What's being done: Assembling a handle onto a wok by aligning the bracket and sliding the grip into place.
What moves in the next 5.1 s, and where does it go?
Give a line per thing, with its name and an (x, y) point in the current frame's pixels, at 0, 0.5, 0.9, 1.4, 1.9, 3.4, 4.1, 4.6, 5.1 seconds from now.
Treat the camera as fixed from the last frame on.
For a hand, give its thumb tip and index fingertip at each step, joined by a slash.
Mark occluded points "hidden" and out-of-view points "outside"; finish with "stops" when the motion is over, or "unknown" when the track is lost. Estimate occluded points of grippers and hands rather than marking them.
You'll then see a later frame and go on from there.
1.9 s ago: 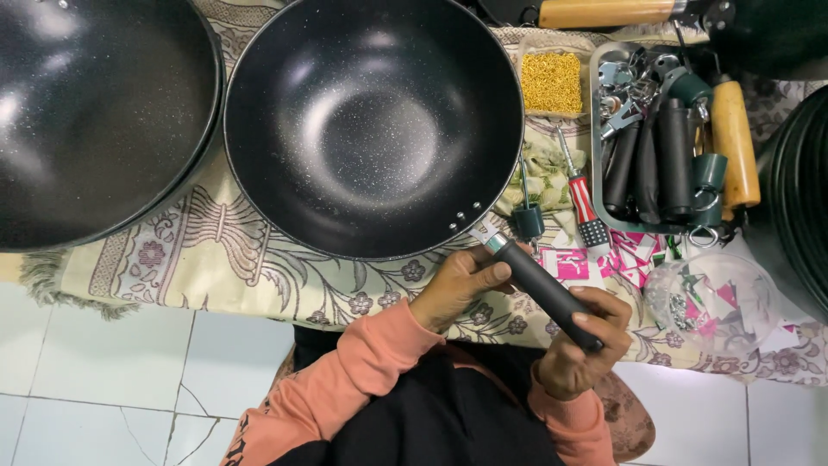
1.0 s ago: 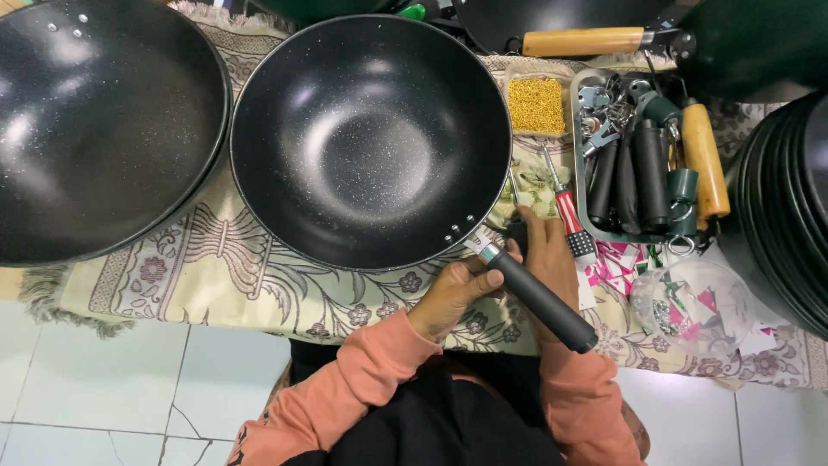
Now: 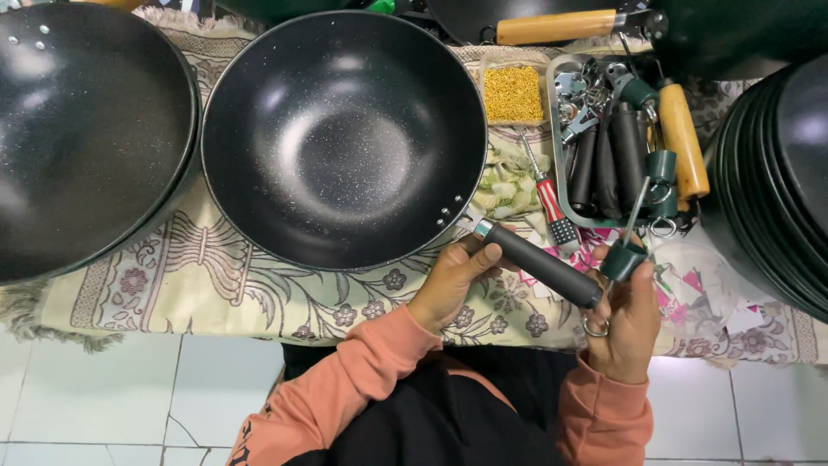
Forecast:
green end cap with ring bolt: (622, 260) (550, 251) (524, 290) (519, 296) (513, 299) (688, 346) (631, 320) (616, 314) (617, 310)
left hand: (505, 242)/(512, 243) (515, 268)/(509, 249) (505, 260)/(511, 262) (444, 259)/(458, 256) (431, 270)/(440, 274) (518, 270)/(519, 249) (520, 271)/(518, 253) (589, 332)/(590, 269) (597, 325)/(591, 262)
right hand: (652, 269)/(621, 239) (570, 250)/(537, 234) (525, 300)/(527, 275) (528, 324)/(534, 283) (542, 316)/(540, 307) (745, 362)/(730, 357) (681, 347)/(675, 327) (659, 339)/(653, 322) (659, 332)/(643, 323)

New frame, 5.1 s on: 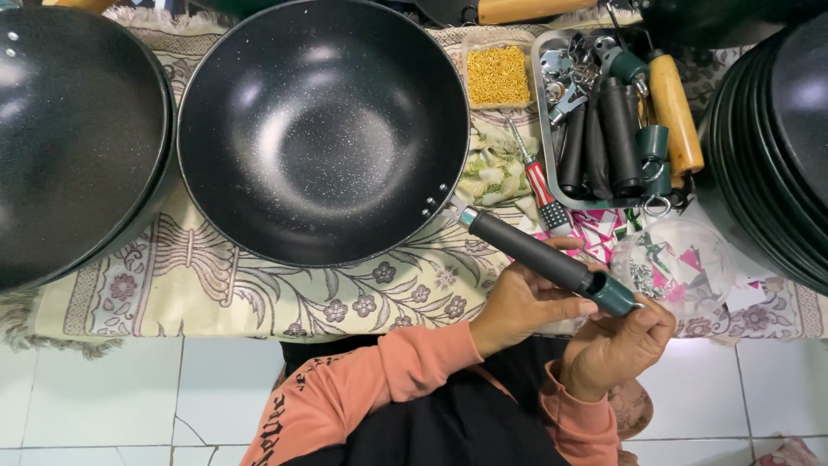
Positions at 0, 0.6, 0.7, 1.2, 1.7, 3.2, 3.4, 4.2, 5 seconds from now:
right hand: (653, 316)/(637, 307) (658, 322)/(637, 307) (660, 320)/(635, 307) (656, 323)/(639, 303) (656, 328)/(641, 306) (646, 320)/(629, 316) (644, 320)/(626, 317) (654, 317)/(663, 312) (620, 330)/(653, 312)

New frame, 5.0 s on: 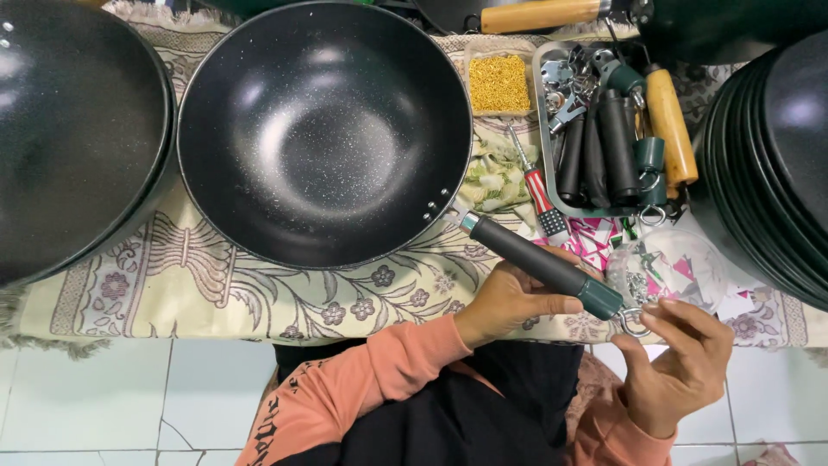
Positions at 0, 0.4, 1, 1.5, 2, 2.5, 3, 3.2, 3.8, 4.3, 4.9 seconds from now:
right hand: (617, 334)/(649, 317) (655, 324)/(654, 312) (650, 324)/(649, 312) (647, 318)/(657, 310) (636, 319)/(649, 310) (616, 327)/(637, 313) (611, 322)/(645, 321) (615, 316)/(634, 318) (642, 305)/(660, 298) (654, 303)/(596, 333) (647, 301)/(614, 351)

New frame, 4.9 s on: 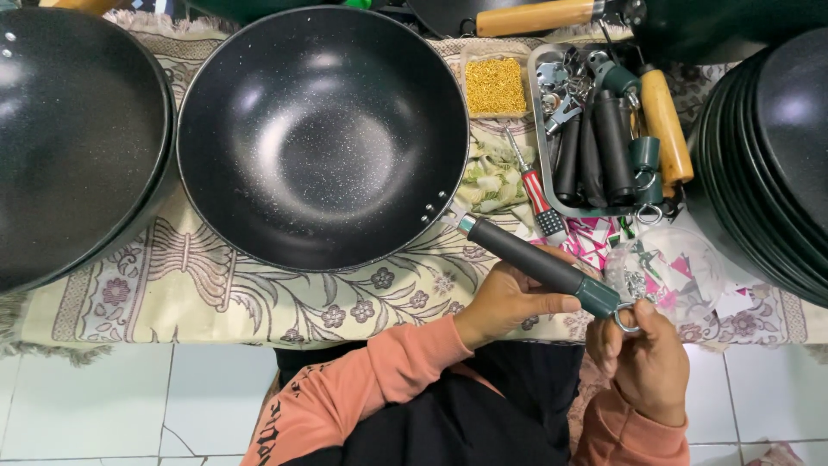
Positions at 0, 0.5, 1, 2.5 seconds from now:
black speckled wok with black grip: (322, 140) (323, 138) (327, 137) (343, 134)
green end cap with ring bolt: (599, 299) (598, 298) (602, 297) (564, 372)
left hand: (574, 305)/(572, 266) (573, 305)/(571, 265) (481, 237)/(489, 214) (443, 256)/(472, 243)
right hand: (642, 301)/(611, 351) (644, 302)/(613, 354) (672, 311)/(610, 288) (614, 389)/(562, 335)

